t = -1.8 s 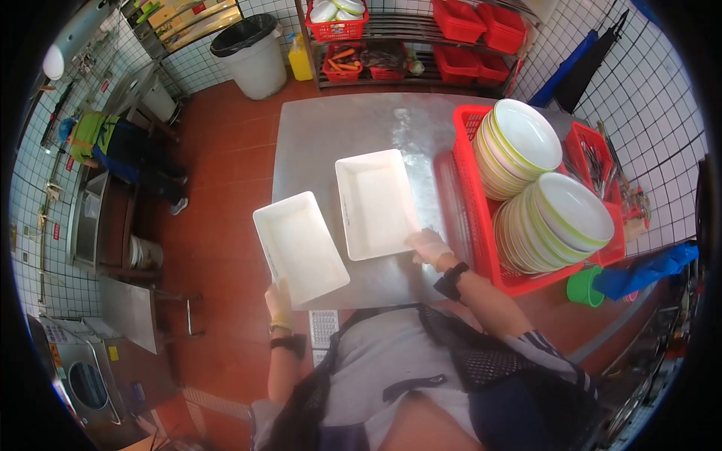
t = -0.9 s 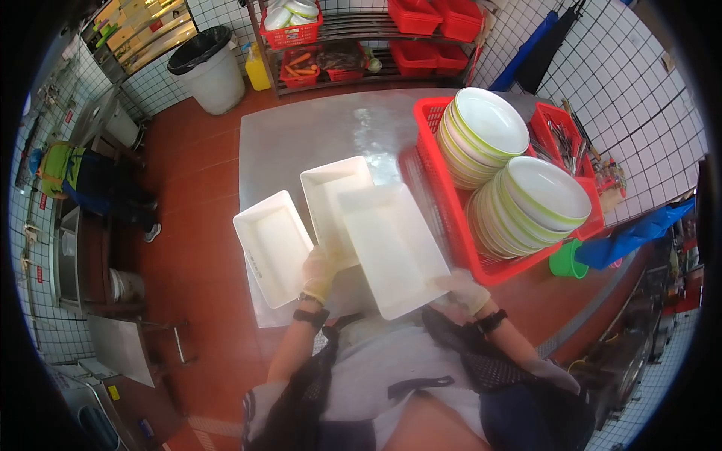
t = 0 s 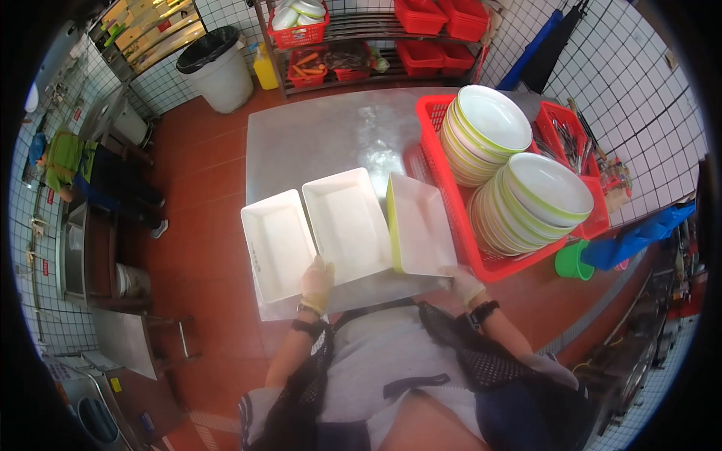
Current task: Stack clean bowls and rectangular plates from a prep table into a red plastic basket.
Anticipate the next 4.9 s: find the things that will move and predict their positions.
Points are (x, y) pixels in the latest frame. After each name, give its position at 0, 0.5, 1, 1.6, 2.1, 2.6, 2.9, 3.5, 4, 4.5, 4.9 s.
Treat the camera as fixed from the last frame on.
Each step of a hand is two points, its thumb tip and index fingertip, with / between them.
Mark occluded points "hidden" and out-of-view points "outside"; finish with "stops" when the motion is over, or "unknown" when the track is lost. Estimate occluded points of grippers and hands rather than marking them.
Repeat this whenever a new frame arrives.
white rectangular plate with green outside: (347, 225) (348, 235) (348, 236) (338, 219) (293, 147) (299, 148) stops
white rectangular plate with green outside: hidden hidden hidden (347, 238) (347, 238) (347, 238) (347, 238) (346, 238) (352, 238) (361, 196) (369, 139)
left hand: (331, 261)/(322, 262) (327, 269)/(317, 266) (325, 268)/(316, 269) (294, 250)/(296, 247) (269, 171)/(267, 175) (273, 170)/(271, 172) (294, 222)/(291, 216) (322, 260)/(314, 264) (319, 262)/(311, 251) (320, 219)/(322, 212) (344, 153)/(342, 152)
right hand: (444, 263)/(441, 269) (448, 264)/(446, 273) (451, 265)/(445, 267) (450, 272)/(443, 273) (468, 294)/(459, 299) (477, 307)/(469, 309) (474, 302)/(466, 304) (460, 284)/(455, 288) (460, 288)/(456, 291) (468, 290)/(464, 293) (480, 311)/(478, 306)

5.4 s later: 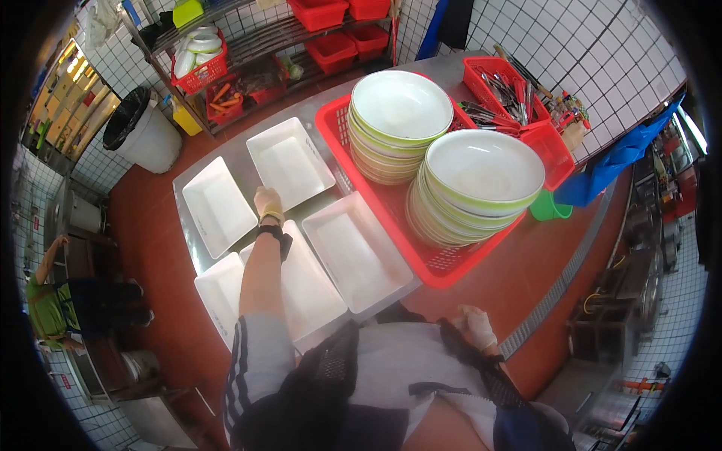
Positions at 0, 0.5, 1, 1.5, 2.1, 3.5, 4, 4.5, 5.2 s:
white rectangular plate with green outside: (223, 295) (223, 295) (234, 313) (214, 338) (266, 304) (257, 334) hidden hidden hidden
white rectangular plate with green outside: (357, 251) (357, 251) (357, 251) (354, 254) (355, 255) (301, 280) (295, 284) stops
left hand: (267, 187)/(266, 188) (227, 281)/(231, 283) (232, 334)/(233, 333) (216, 354)/(221, 354) (264, 328)/(268, 331) (274, 332)/(275, 329) (261, 330)/(264, 333) (228, 267)/(228, 262) (209, 257)/(212, 259)
right hand: (463, 310)/(459, 308) (420, 291)/(414, 298) (396, 267)/(389, 275) (390, 275)/(389, 285) (392, 288)/(393, 292) (349, 315)/(351, 314) (350, 318)/(353, 315) (395, 297)/(390, 307) (412, 294)/(403, 305)

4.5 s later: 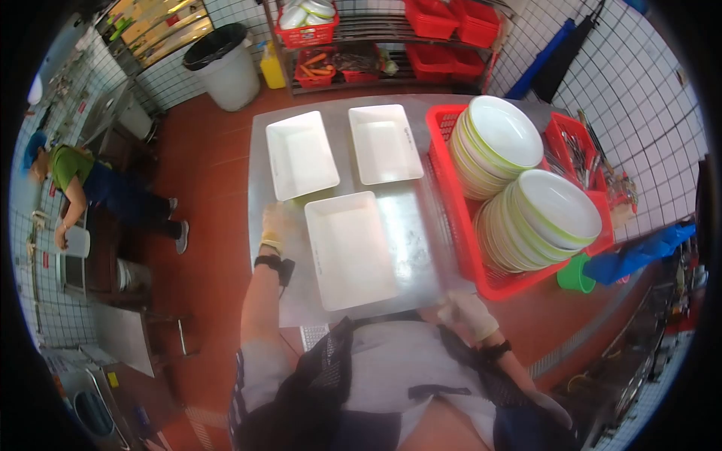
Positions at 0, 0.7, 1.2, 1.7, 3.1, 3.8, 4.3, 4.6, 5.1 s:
white rectangular plate with green outside: (301, 156) (303, 156) (324, 218) (358, 256) (356, 256) (324, 251) hidden hidden hidden
white rectangular plate with green outside: (385, 144) (385, 144) (385, 144) (385, 144) (366, 178) (360, 224) (357, 237) (358, 236) (347, 205)
left hand: (289, 214)/(289, 210) (278, 196)/(279, 199) (301, 279)/(300, 281) (336, 311)/(340, 312) (343, 303)/(341, 293) (350, 299)/(348, 288) (350, 300)/(347, 295) (345, 292)/(345, 286) (343, 259)/(343, 255)
right hand: (453, 292)/(443, 301) (464, 297)/(452, 304) (445, 280)/(436, 290) (403, 224)/(400, 224) (371, 217)/(369, 214) (381, 278)/(372, 272) (391, 287)/(388, 281) (400, 275)/(397, 255) (394, 238)/(393, 217)

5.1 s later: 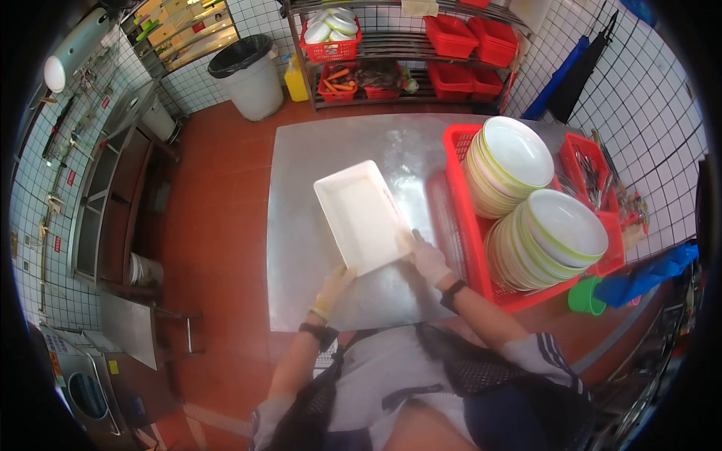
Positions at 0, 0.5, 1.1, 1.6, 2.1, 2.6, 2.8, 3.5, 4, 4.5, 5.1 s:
white rectangular plate with green outside: (363, 218) (365, 180) (386, 140) stops
round white bowl with green rim: (567, 225) (567, 225) (567, 225) (567, 226) (567, 226) (560, 250) (499, 287) (358, 291) (312, 281) (324, 265) (328, 245)
left hand: (356, 269)/(356, 265) (372, 210)/(366, 206) (413, 183)/(415, 186) (377, 267)/(382, 272) (367, 274)/(373, 277) (409, 265)/(408, 250) (428, 297)/(432, 283) (345, 298)/(343, 306) (302, 277)/(298, 284) (320, 270)/(320, 272) (343, 273)/(357, 269)
right hand: (406, 252)/(406, 232) (433, 271)/(430, 252) (545, 302)/(548, 285) (591, 247)/(593, 246) (595, 246)/(595, 245) (613, 281)/(605, 277) (582, 288)/(570, 291) (506, 264)/(494, 278) (591, 254)/(583, 249) (578, 251)/(572, 253) (578, 249)/(575, 256)

